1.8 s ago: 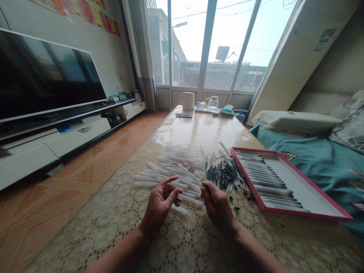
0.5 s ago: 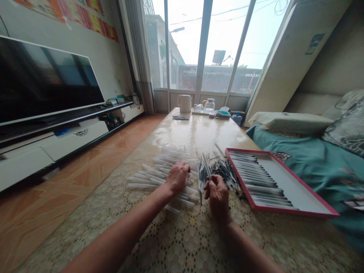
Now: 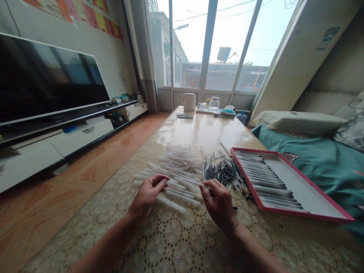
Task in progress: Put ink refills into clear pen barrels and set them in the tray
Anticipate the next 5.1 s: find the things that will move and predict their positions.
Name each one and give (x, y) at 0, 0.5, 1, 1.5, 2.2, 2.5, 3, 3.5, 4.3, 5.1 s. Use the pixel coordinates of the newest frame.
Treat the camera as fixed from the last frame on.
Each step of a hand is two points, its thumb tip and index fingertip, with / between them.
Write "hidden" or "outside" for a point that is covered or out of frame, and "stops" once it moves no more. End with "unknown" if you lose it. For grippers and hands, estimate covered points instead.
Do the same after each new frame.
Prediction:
clear pen barrel: (187, 180) (186, 187) (183, 190) (185, 194) (235, 158) (266, 183) hidden hidden hidden hidden
pile of clear pen barrels: (173, 170) (173, 170) (173, 170) (173, 170) (173, 170) (173, 170) (173, 170) (173, 175) stops
left hand: (171, 180)/(171, 179) (175, 183)/(174, 184) (176, 184)/(176, 186) (179, 188)/(178, 189) (174, 182)/(173, 174) (174, 182)/(173, 175) (170, 182)/(172, 176) (169, 184)/(164, 168) (173, 186)/(163, 162) (173, 191)/(170, 167)
right hand: (202, 187)/(202, 189) (197, 191)/(198, 193) (194, 196)/(195, 199) (192, 198)/(196, 209) (243, 165)/(239, 164) (276, 181)/(272, 179) (233, 170)/(230, 167) (170, 155)/(174, 142) (180, 169)/(179, 163) (192, 173)/(188, 165)

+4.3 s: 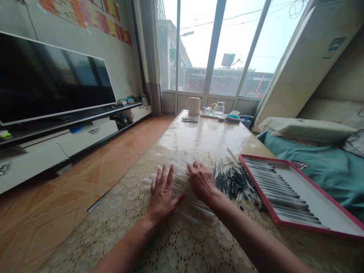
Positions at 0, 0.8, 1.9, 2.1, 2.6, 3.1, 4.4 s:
left hand: (182, 192)/(173, 167) (182, 198)/(179, 172) (188, 206)/(182, 174) (188, 208)/(182, 174) (189, 222)/(186, 179) (185, 195)/(184, 174) (176, 189)/(178, 173)
right hand: (190, 175)/(188, 168) (202, 179)/(198, 171) (200, 179)/(195, 175) (200, 177)/(195, 174) (209, 173)/(206, 172) (202, 257)/(198, 263) (203, 218)/(197, 205)

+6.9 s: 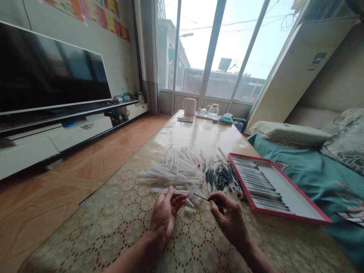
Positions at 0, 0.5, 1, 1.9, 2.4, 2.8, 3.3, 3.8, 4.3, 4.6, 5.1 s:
clear pen barrel: (171, 191) (177, 193) (182, 192) (188, 198) stops
black ink refill: (201, 197) (201, 201) (186, 193) (189, 198) hidden hidden hidden hidden hidden hidden hidden
left hand: (174, 188)/(174, 191) (182, 190)/(182, 192) (185, 193)/(187, 191) (193, 198)/(192, 195) (193, 198)/(193, 196) (196, 199)/(195, 199) stops
right hand: (212, 202)/(210, 204) (211, 205)/(210, 208) (231, 192)/(228, 194) (210, 202)/(210, 201) (209, 204)/(209, 202) (211, 201)/(211, 212) (211, 203)/(211, 217) (211, 203)/(210, 211) (211, 202)/(212, 214) (210, 202)/(210, 213) (211, 202)/(213, 217)

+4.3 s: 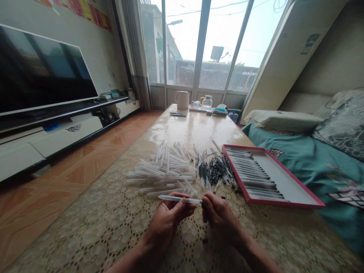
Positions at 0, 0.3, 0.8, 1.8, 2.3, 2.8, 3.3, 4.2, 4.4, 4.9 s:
clear pen barrel: (180, 199) (179, 199) (180, 199) (187, 195) (194, 192) (196, 190) (191, 193) (191, 203) (192, 203) (198, 188)
left hand: (188, 199)/(188, 199) (187, 199)/(187, 198) (188, 199)/(188, 198) (190, 200)/(189, 196) (179, 210)/(184, 207) (180, 201)/(182, 199) (174, 189)/(171, 191) (184, 197)/(184, 198) (185, 197)/(185, 198) (184, 193)/(182, 184)
right hand: (202, 199)/(204, 211) (202, 200)/(203, 210) (203, 199)/(205, 214) (203, 200)/(201, 207) (208, 197)/(207, 205) (209, 195)/(209, 202) (211, 197)/(209, 201) (201, 208)/(204, 217) (200, 208)/(203, 220) (208, 194)/(206, 203)

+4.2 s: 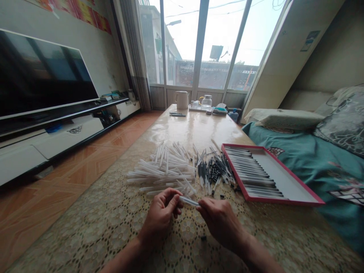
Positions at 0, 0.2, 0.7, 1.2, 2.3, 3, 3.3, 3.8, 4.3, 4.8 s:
clear pen barrel: (189, 202) (191, 202) (197, 187) (259, 181) hidden hidden hidden hidden hidden hidden
clear pen barrel: hidden hidden hidden hidden (184, 192) (180, 190) (178, 190) (175, 188) (160, 184) (163, 185)
black ink refill: hidden hidden hidden hidden hidden hidden hidden (206, 178) (197, 183) (196, 187)
left hand: (183, 195)/(183, 197) (184, 196)/(184, 197) (182, 192)/(181, 183) (185, 194)/(185, 191) (183, 192)/(183, 192) (181, 190)/(185, 189) (179, 189)/(182, 188) (178, 188)/(179, 187) (162, 182)/(164, 183) (162, 183)/(165, 184)
right hand: (199, 207)/(202, 215) (199, 207)/(202, 219) (206, 193)/(204, 202) (281, 186)/(274, 180) (197, 195)/(190, 192) (206, 187)/(204, 185) (207, 187)/(208, 179) (216, 184)/(215, 185) (214, 188)/(210, 189) (212, 191)/(208, 193)

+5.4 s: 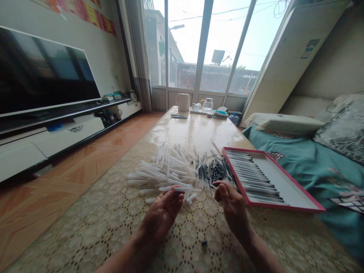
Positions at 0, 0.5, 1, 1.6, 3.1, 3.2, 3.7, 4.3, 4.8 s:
clear pen barrel: (176, 189) (174, 190) (174, 190) (176, 192) stops
black ink refill: (185, 189) (176, 190) (176, 190) hidden hidden hidden hidden hidden hidden
left hand: (175, 192)/(177, 190) (174, 191)/(175, 188) (174, 191)/(175, 190) (179, 192)/(179, 190) (184, 194)/(183, 192) stops
right hand: (220, 188)/(213, 187) (220, 195)/(219, 195) (222, 198)/(221, 198) (205, 196)/(203, 194) (202, 197)/(201, 201) (201, 198)/(201, 202) (202, 197)/(204, 210) (201, 199)/(199, 202) (200, 198)/(199, 204)

